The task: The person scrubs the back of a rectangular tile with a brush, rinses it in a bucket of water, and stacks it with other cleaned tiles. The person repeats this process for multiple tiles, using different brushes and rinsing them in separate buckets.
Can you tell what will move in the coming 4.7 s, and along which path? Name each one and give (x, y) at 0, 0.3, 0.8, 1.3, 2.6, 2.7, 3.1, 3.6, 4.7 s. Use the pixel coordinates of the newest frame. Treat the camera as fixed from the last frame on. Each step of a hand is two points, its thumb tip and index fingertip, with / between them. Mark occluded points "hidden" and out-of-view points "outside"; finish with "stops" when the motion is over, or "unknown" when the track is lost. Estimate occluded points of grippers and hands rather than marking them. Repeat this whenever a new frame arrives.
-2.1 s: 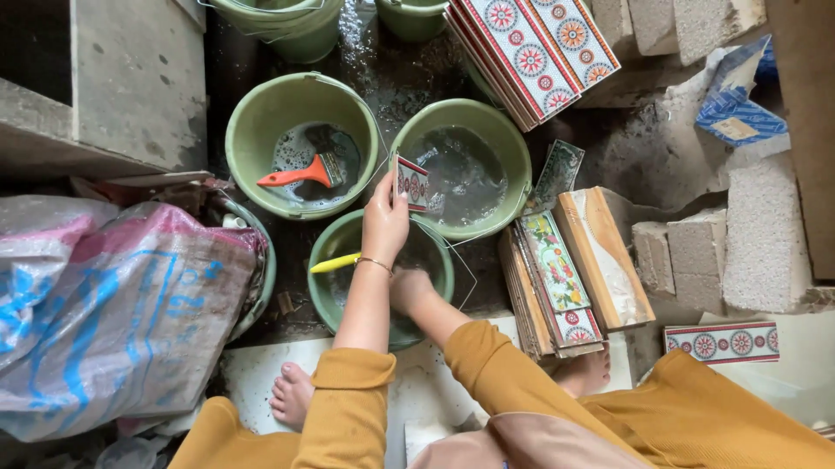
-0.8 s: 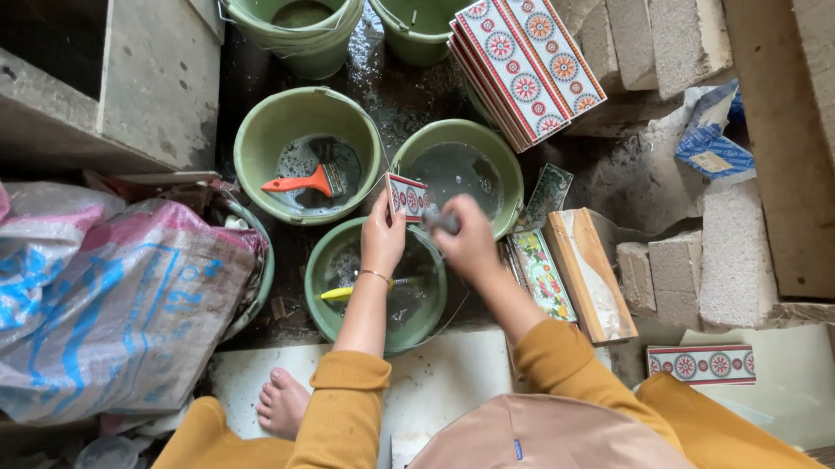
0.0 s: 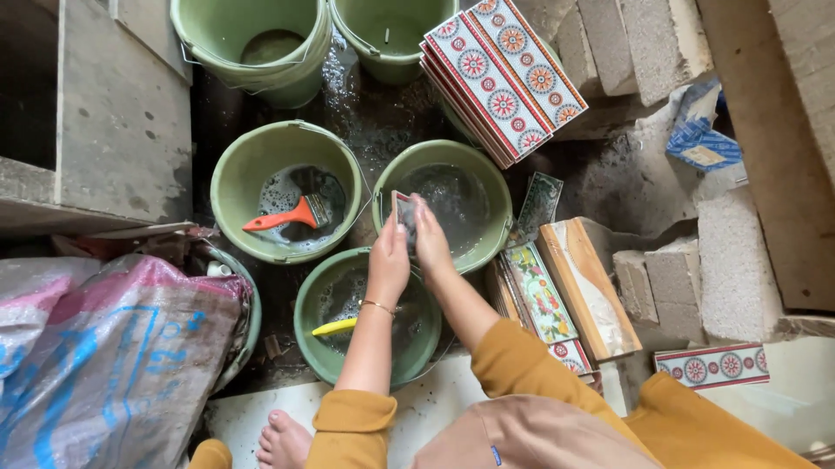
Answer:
red and white patterned tile: (399, 215) (405, 216) (388, 217) (418, 217) (436, 231) (438, 226) (407, 213) (390, 251) (438, 248)
small grey scrubbing pad: (407, 212) (412, 210) (396, 210) (386, 213) (538, 194) (552, 192) (443, 312) (447, 210) (430, 142)
left hand: (401, 227)/(400, 211) (401, 224)/(405, 211) (390, 224)/(391, 215) (358, 224)/(366, 217) (325, 240)/(346, 234) (326, 231)/(344, 222) (386, 203)/(413, 196) (373, 260)/(368, 233) (425, 248)/(430, 221)
right hand: (417, 211)/(410, 197) (419, 209)/(416, 190) (400, 225)/(398, 201) (385, 235)/(378, 208) (525, 171)/(511, 179) (508, 207)/(512, 193) (440, 317)/(431, 300) (450, 230)/(446, 203) (449, 151)/(431, 121)

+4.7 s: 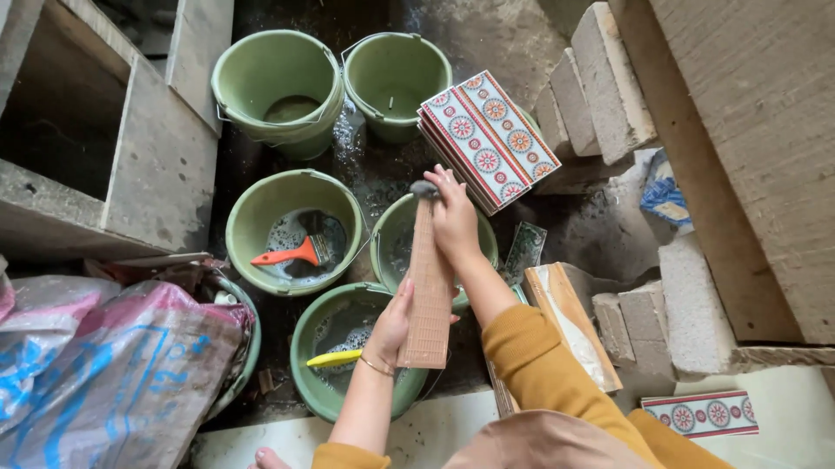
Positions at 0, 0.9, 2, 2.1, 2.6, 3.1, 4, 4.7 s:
red and white patterned tile: (428, 280) (432, 277) (394, 248) (393, 244) (418, 284) (383, 264) (421, 221) (371, 251)
small grey scrubbing pad: (424, 189) (433, 208) (423, 361) (454, 313) (413, 276) (407, 313) (370, 248) hidden
left hand: (416, 278)/(421, 256) (416, 277)/(427, 253) (385, 255)/(382, 234) (373, 252)/(380, 232) (409, 266)/(416, 252) (380, 245)/(379, 241) (426, 274)/(421, 281) (347, 255)/(368, 249)
right hand: (440, 197)/(426, 172) (438, 223)/(436, 210) (436, 365)/(421, 358) (454, 317)/(440, 309) (425, 279)/(406, 271) (416, 325)/(399, 318) (384, 255)/(367, 253) (406, 343)/(388, 330)

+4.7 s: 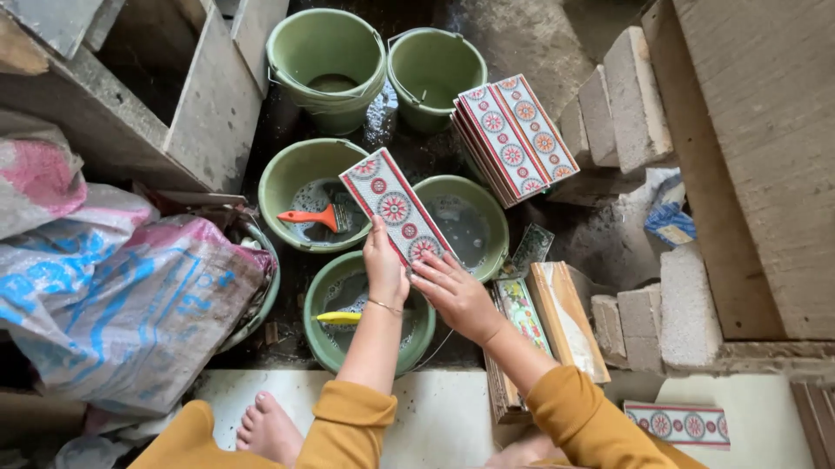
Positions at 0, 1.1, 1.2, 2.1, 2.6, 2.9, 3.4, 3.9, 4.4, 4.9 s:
red and white patterned tile: (398, 212) (383, 198) (387, 203) (403, 208) (420, 198) (418, 200) (432, 193) (407, 193) (396, 197) (478, 183)
small grey scrubbing pad: hidden (416, 291) (416, 286) (449, 219) (458, 210) (440, 208) (472, 237) (461, 233) (426, 278) (458, 206)
left hand: (377, 212)/(395, 211) (374, 209)/(361, 193) (376, 212)/(364, 195) (389, 208)/(393, 193) (404, 213)/(414, 203) (410, 209)/(419, 192) (413, 210)/(425, 200) (392, 201)/(410, 191) (374, 211)/(380, 206) (470, 217)/(444, 197)
right hand: (423, 294)/(409, 280) (422, 306)/(414, 281) (423, 309)/(414, 290) (447, 222)/(442, 209) (457, 221)/(459, 198) (461, 227)/(470, 202) (481, 216)/(471, 225) (457, 237)/(458, 244) (468, 261)/(464, 249) (547, 214)/(544, 202)

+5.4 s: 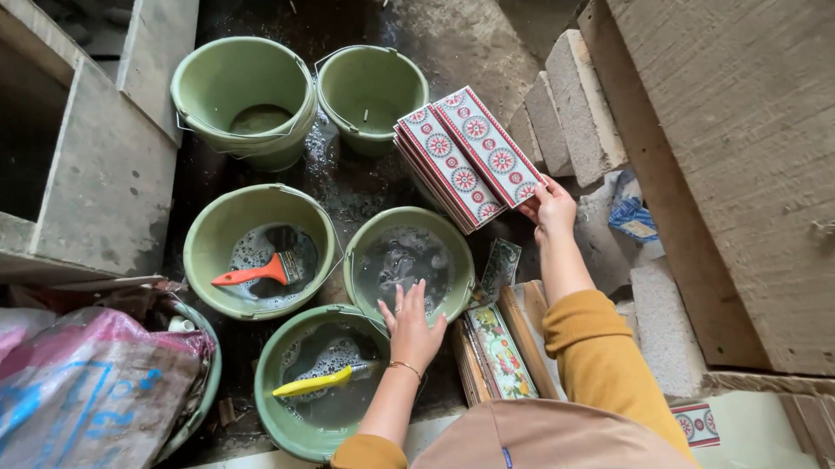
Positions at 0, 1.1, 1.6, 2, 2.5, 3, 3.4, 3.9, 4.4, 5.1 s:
red and white patterned tile: (488, 146) (467, 150) (460, 154) (455, 161) stops
dirty green floral tile: (501, 353) (501, 353) (501, 353) (501, 353) (501, 353) (501, 353) (501, 353) (500, 334) (544, 313) (277, 396)
left hand: (442, 319)/(423, 282) (440, 312)/(426, 282) (439, 312)/(428, 284) (440, 313)/(428, 284) (446, 323)/(436, 294) (467, 319)/(461, 295) (462, 309)/(457, 291) (455, 311)/(450, 289) (423, 311)/(419, 285) (240, 335)/(253, 331)
right hand: (536, 184)/(539, 175) (518, 189)/(520, 185) (463, 212)/(488, 177) (466, 220)/(472, 183) (501, 267)/(503, 261) (498, 272)/(495, 265) (500, 259)/(495, 256) (478, 266)/(483, 258) (555, 300)/(549, 287) (342, 379)/(333, 361)

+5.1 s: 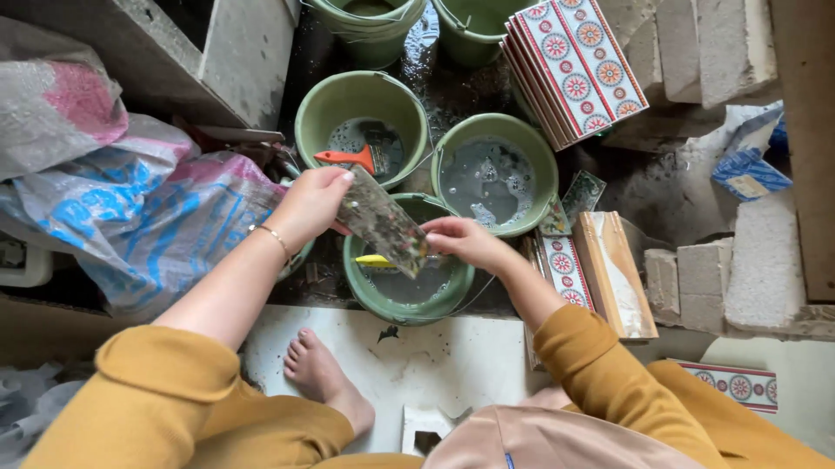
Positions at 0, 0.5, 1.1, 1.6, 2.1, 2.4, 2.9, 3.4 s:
dirty green floral tile: (382, 221) (297, 93) (326, 113) (348, 150) (341, 143) (339, 141) (332, 134) (342, 134)
orange-handled paintbrush: (351, 158) (351, 158) (372, 140) (370, 128) (361, 133) (364, 128) (353, 135) (382, 161)
left hand: (352, 174)/(359, 179) (282, 80)/(290, 83) (319, 110)/(327, 111) (335, 145)/(341, 147) (330, 141)/(337, 143) (328, 146)/(334, 140) (320, 117)/(336, 137) (327, 115)/(341, 137)
right hand: (425, 240)/(417, 226) (388, 229)/(396, 227) (359, 144)/(361, 135) (387, 107)/(384, 121) (367, 122)/(366, 135) (360, 124)/(361, 128) (353, 126)/(346, 128) (365, 159)/(371, 159)

